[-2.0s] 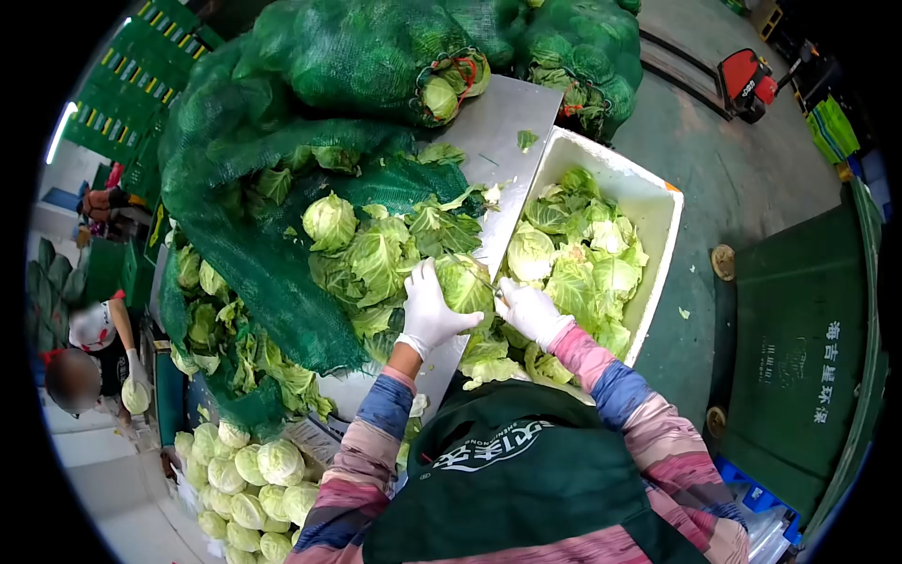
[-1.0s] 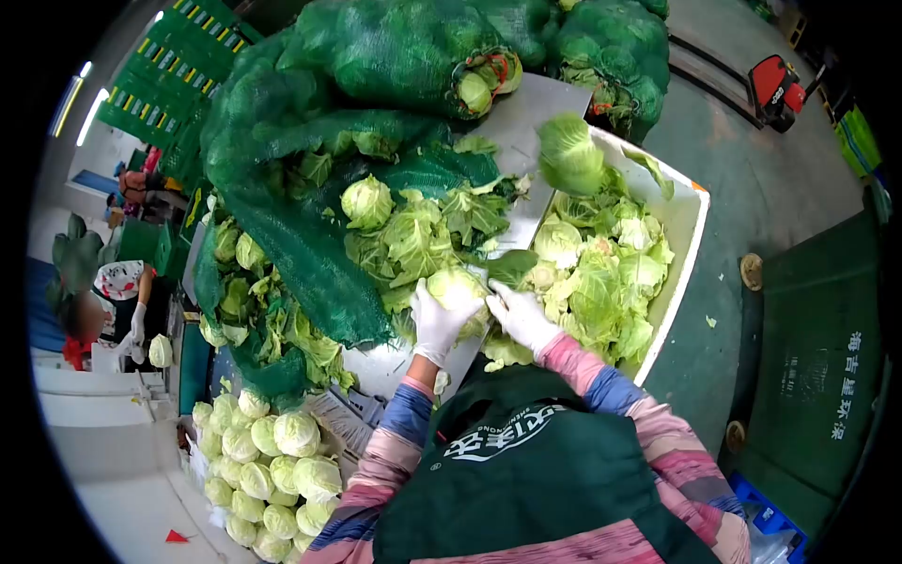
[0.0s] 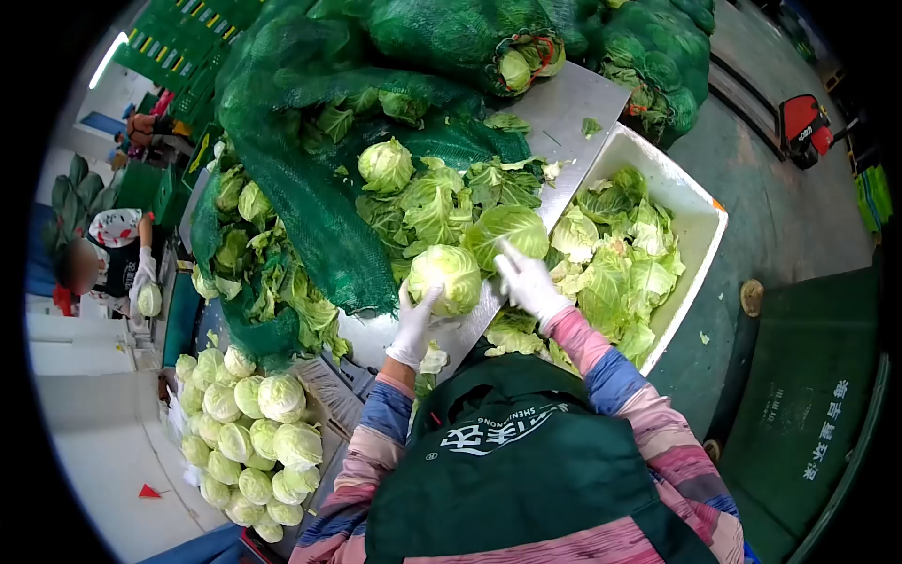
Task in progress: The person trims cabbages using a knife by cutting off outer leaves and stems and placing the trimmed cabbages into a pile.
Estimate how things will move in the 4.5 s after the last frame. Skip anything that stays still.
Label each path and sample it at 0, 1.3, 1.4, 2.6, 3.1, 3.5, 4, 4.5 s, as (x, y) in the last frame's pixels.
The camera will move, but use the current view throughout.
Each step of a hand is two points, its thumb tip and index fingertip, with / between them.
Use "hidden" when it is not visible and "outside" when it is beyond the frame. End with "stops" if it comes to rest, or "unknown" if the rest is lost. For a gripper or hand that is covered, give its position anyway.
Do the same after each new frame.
large pale green cabbage: (444, 281) (462, 299) (460, 294) (463, 271) (445, 305) (453, 311) (435, 295) (465, 271)
small steel knife: hidden (477, 268) (488, 262) (473, 264) (589, 209) (480, 261) (487, 268) (502, 244)
round green cabbage leaf: (507, 235) (537, 238) (537, 238) (537, 238) (569, 209) (587, 249) stops
left hand: (441, 287)/(416, 278) (465, 330)/(431, 280) (465, 320)/(431, 282) (480, 301)/(443, 247) (454, 339)/(412, 289) (454, 350)/(425, 293) (444, 321)/(399, 281) (461, 321)/(431, 297)
right hand: (497, 261)/(499, 239) (486, 286)/(497, 248) (491, 280)/(499, 258) (482, 283)/(493, 253) (585, 219)/(610, 203) (470, 275)/(473, 266) (486, 279)/(484, 277) (492, 250)/(498, 244)

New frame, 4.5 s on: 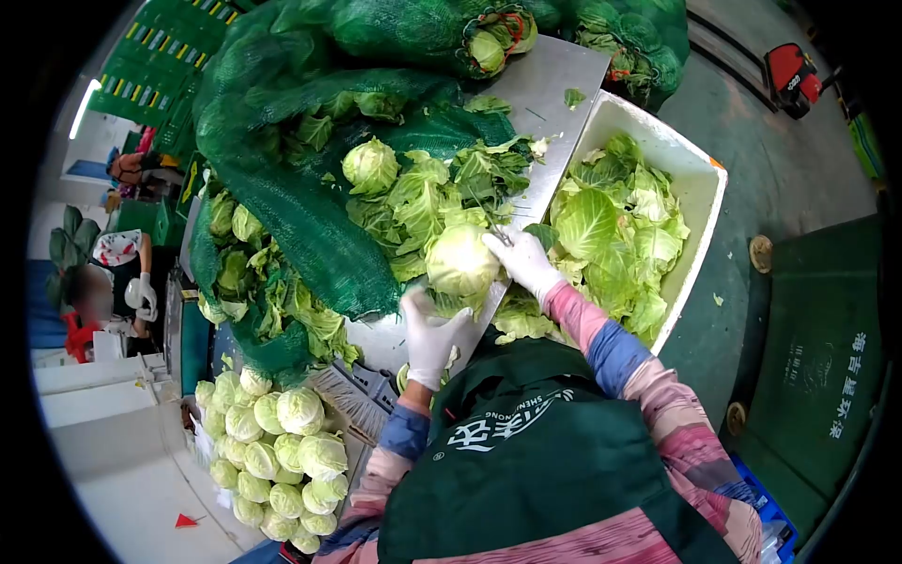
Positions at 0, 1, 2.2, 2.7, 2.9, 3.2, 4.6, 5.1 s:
large pale green cabbage: (462, 262) (473, 255) (468, 301) (458, 296) (460, 301) (465, 298) (481, 248) (487, 241)
small steel knife: (496, 230) (477, 237) (474, 225) (477, 244) (508, 262) (530, 237) (504, 228) (496, 230)
left hand: (464, 313)/(432, 293) (491, 288)/(452, 231) (447, 306)/(439, 271) (452, 308)/(429, 266) (456, 314)/(429, 268) (446, 313)/(436, 268) (491, 285)/(457, 221) (502, 270)/(458, 221)
right hand: (486, 237)/(492, 230) (487, 246)/(496, 225) (474, 267)/(481, 239) (475, 295)/(491, 263) (500, 287)/(502, 277) (519, 264)/(524, 224) (503, 241)/(514, 217) (501, 238)/(509, 212)

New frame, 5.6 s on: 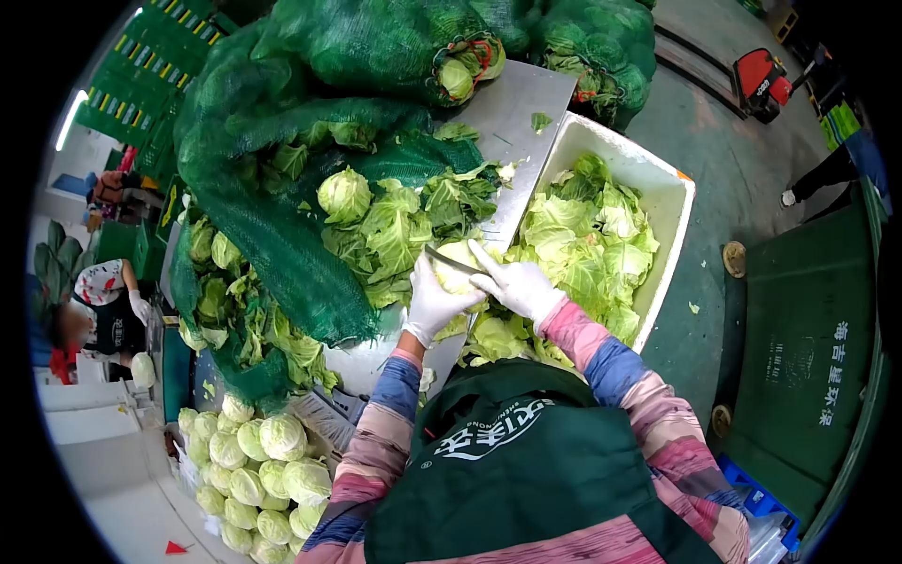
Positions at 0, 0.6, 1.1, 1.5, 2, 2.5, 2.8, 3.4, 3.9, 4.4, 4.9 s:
large pale green cabbage: (458, 269) (457, 288) (448, 298) (452, 310) (460, 309) (448, 308) (445, 311) (442, 304) stops
small steel knife: (458, 264) (537, 203) (456, 262) (485, 259) (454, 253) (464, 260) (481, 255) (449, 266) (469, 269) (442, 310) (495, 264)
left hand: (478, 290)/(432, 247) (467, 324)/(420, 269) (469, 327)/(425, 279) (471, 341)/(428, 288) (478, 343)/(429, 285) (467, 342)/(420, 288) (465, 343)/(417, 292) (463, 335)/(419, 287) (462, 330)/(419, 286) (463, 324)/(422, 284) (451, 314)/(414, 284)
right hand: (474, 282)/(472, 238) (539, 214)/(545, 195) (447, 303)/(473, 265) (486, 277)/(492, 269) (454, 284)/(465, 261) (454, 289)/(465, 267) (465, 284)/(477, 267) (449, 308)/(463, 270) (463, 304)/(476, 264) (456, 324)/(461, 277) (488, 287)/(505, 248)

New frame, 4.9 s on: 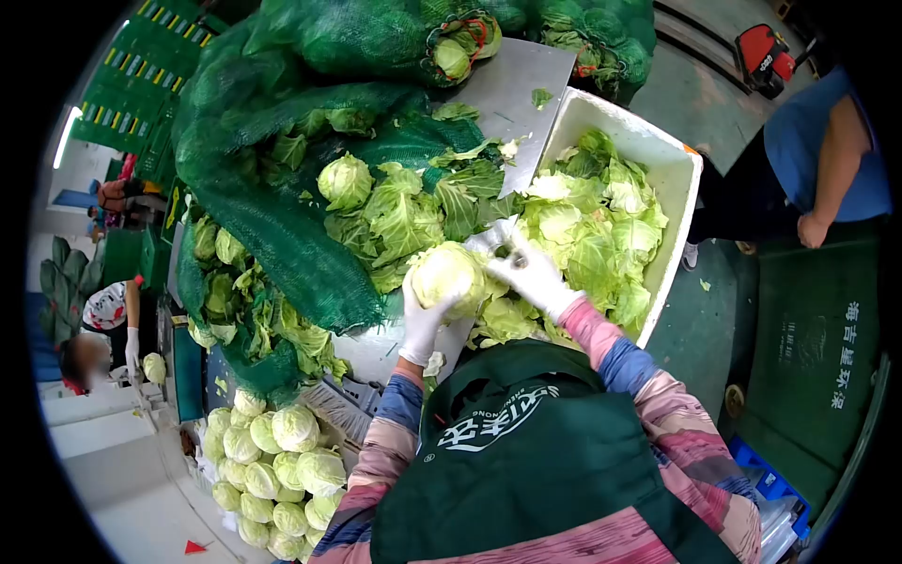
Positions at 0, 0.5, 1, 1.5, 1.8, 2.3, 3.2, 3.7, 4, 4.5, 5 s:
large pale green cabbage: (447, 281) (433, 276) (455, 259) (477, 298) (473, 301) (479, 285) (488, 308) (477, 308) (446, 289) (453, 267) (474, 246)
small steel knife: (500, 243) (505, 231) (484, 239) (531, 289) (561, 244) (475, 299) (472, 263) (489, 252) (524, 246) (490, 240) (480, 242)
left hand: (457, 295)/(419, 267) (391, 281)/(433, 266) (466, 275)/(408, 251) (496, 331)/(450, 282) (493, 334)/(446, 282) (505, 315)/(452, 269) (499, 339)/(463, 284) (493, 340)/(452, 290) (462, 313)/(430, 283) (456, 295)/(445, 285) (494, 273)/(446, 229)
right hand: (494, 266)/(510, 226) (498, 250)/(509, 211) (476, 257)/(481, 254) (519, 298)/(516, 297) (545, 260)/(549, 262) (495, 313)/(497, 262) (477, 292)/(487, 267) (480, 270)/(492, 272) (519, 262)/(532, 263) (476, 247)/(482, 246) (489, 256)/(504, 220)

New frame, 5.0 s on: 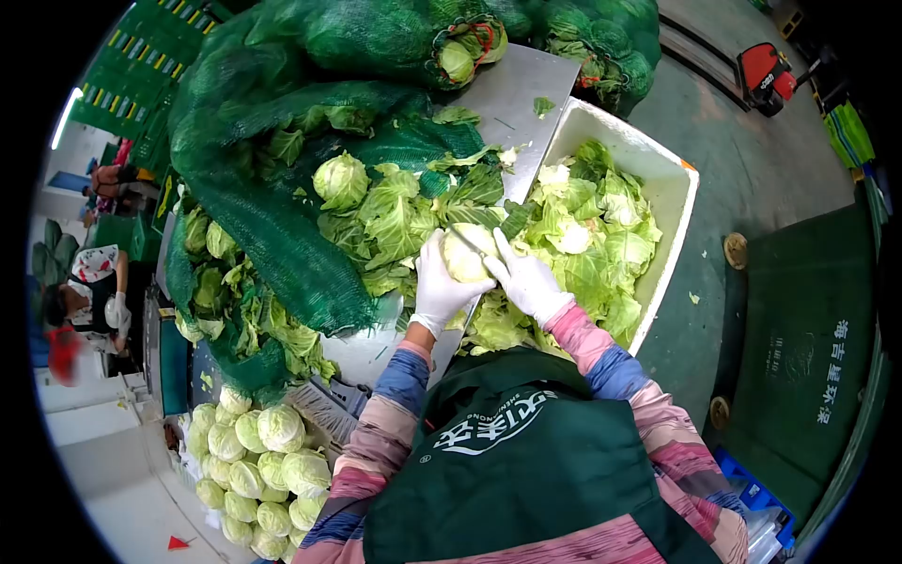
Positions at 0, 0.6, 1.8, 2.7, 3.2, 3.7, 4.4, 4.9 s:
large pale green cabbage: (469, 254) (483, 266) (427, 282) (416, 291) (432, 284) (434, 295) (198, 439) (198, 439)
small steel knife: (476, 250) (527, 213) hidden (453, 257) (507, 251) (502, 252) (513, 263) (453, 283)
crumpled pale cabbage leaf: hidden (500, 226) (505, 247) hidden hidden hidden hidden hidden
left hand: (489, 282)/(442, 235) (505, 295)/(465, 241) (403, 298)/(420, 279) (357, 315)/(406, 283) (375, 302)/(429, 282) (377, 309)/(438, 290) (216, 385)/(190, 391) (341, 172)/(301, 158)
right hand: (485, 264)/(501, 228) (529, 210)/(539, 228) (549, 225)/(548, 234) (449, 275)/(459, 230) (507, 255)/(510, 244) (496, 256)/(500, 252) (505, 277)/(507, 265) (466, 307)/(466, 285)

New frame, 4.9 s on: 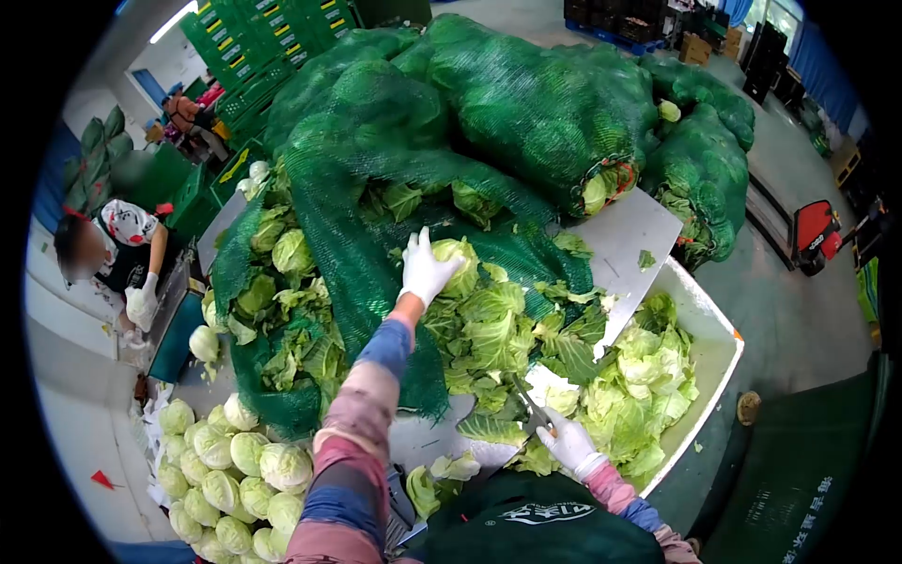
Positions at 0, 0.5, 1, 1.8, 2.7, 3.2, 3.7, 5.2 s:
small pale green cabbage: (452, 268) (563, 347) (563, 390) (538, 411) (544, 409) (536, 402) (549, 395) (547, 409)
small steel knife: (533, 407) (603, 372) (583, 401) (576, 409) (576, 390) (586, 386) (552, 387) hidden
left hand: (460, 261)/(422, 226) (578, 376)/(550, 310) (573, 416)/(552, 361) (545, 418)/(511, 386) (535, 414)/(518, 378) (550, 424)/(517, 377) (562, 420)/(527, 376) (542, 428)/(533, 384)
right hand: (539, 432)/(543, 411) (597, 395)/(604, 386) (585, 423)/(594, 421) (570, 415)/(580, 389) (558, 416)/(584, 370) (575, 398)/(586, 389) (563, 405)/(576, 379) (592, 380)/(594, 387)

